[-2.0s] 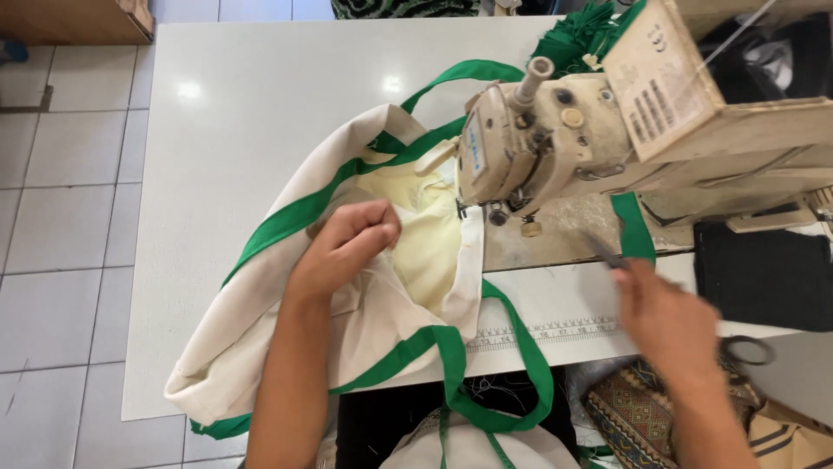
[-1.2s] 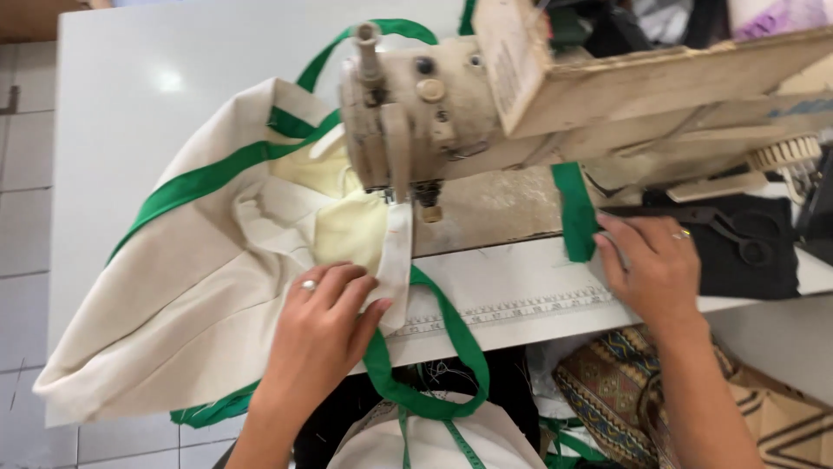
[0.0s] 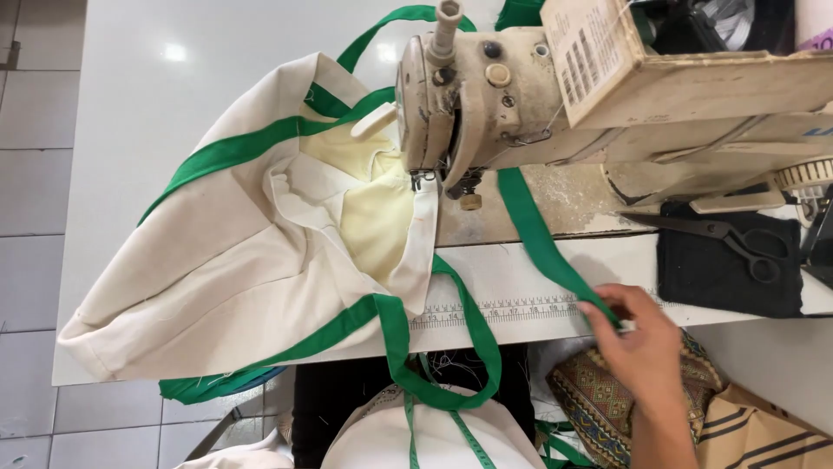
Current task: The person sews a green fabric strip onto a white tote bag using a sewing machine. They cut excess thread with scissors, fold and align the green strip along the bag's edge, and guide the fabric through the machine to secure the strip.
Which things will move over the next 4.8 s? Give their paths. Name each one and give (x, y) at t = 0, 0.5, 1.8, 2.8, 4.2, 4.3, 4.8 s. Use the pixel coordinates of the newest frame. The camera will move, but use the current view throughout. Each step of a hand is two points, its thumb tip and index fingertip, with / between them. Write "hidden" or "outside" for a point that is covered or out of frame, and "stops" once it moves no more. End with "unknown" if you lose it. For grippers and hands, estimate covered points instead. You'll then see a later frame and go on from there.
green fabric strip: (540, 248) (538, 368) (454, 361) (440, 362) (423, 350) (426, 355) (369, 320)
right hand: (586, 311)/(594, 297) (647, 402)/(617, 381) (487, 317)/(475, 306) (455, 337)/(474, 285) (433, 328)/(435, 322) (428, 330)/(430, 331) (432, 271)/(408, 261)

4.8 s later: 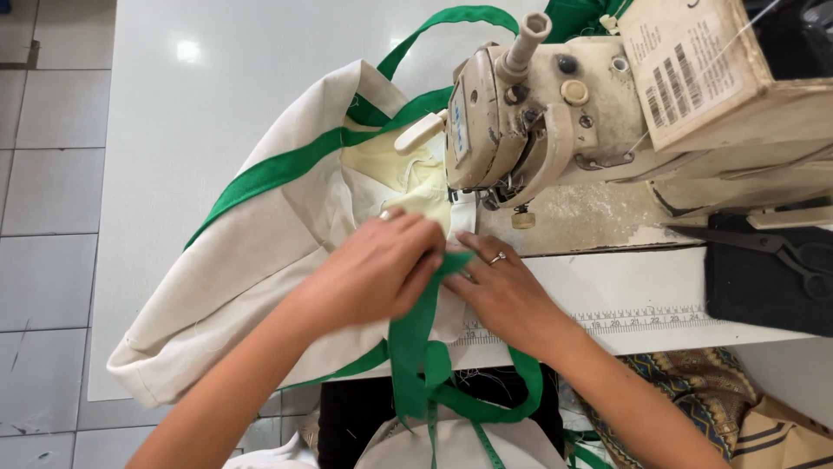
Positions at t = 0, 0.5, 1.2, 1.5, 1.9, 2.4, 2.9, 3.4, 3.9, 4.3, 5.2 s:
green fabric strip: (410, 336) (414, 322) (491, 349) (477, 369) (471, 368) (483, 374) (471, 349) (467, 328) stops
white tote bag with green handles: (306, 245) (305, 243) (327, 299) (327, 294) (329, 296) (341, 308) (347, 309) (332, 292) (323, 288) (328, 280) (331, 288)
left hand: (437, 265)/(431, 263) (429, 266)/(432, 260) (460, 373)/(469, 354) (461, 353)/(467, 348) (454, 350)/(457, 346) (464, 351)/(469, 354) (454, 277)/(454, 269) (439, 256)/(438, 254) (433, 254)/(435, 257) (437, 251)/(436, 256) (446, 256)/(447, 259)
right hand: (471, 284)/(446, 274) (473, 271)/(451, 253) (464, 287)/(463, 291) (452, 289)/(462, 279) (485, 315)/(482, 282) (519, 302)/(498, 295) (482, 318)/(473, 314) (481, 287)/(458, 284) (483, 276)/(469, 279) (490, 271)/(474, 275) (487, 267)/(474, 272)

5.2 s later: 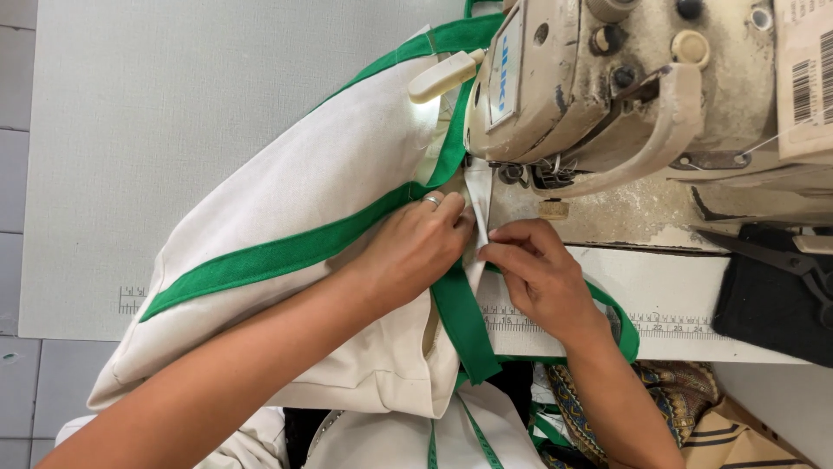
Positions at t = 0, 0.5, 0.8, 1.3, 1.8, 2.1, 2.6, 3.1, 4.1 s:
green fabric strip: (459, 307) (454, 310) (451, 313) (448, 312) (452, 314) (453, 312) (455, 302) (462, 285) (466, 268)
white tote bag with green handles: (310, 248) (310, 253) (307, 253) (308, 250) (310, 251) (311, 247) (312, 240) (317, 224) (310, 234)
left hand: (449, 227)/(450, 230) (447, 224)/(452, 222) (439, 215)/(451, 217) (441, 224)/(454, 220) (444, 226)/(455, 220) (449, 236)/(465, 215) (451, 221)/(473, 194) (449, 203)/(455, 191) (391, 266)/(404, 243)
right hand: (496, 248)/(479, 253) (484, 249)/(471, 253) (473, 252)/(456, 255) (472, 259)/(456, 258) (465, 260)/(455, 260) (470, 264)/(452, 260) (472, 252)/(453, 242) (480, 223)/(452, 210) (479, 224)/(462, 202)

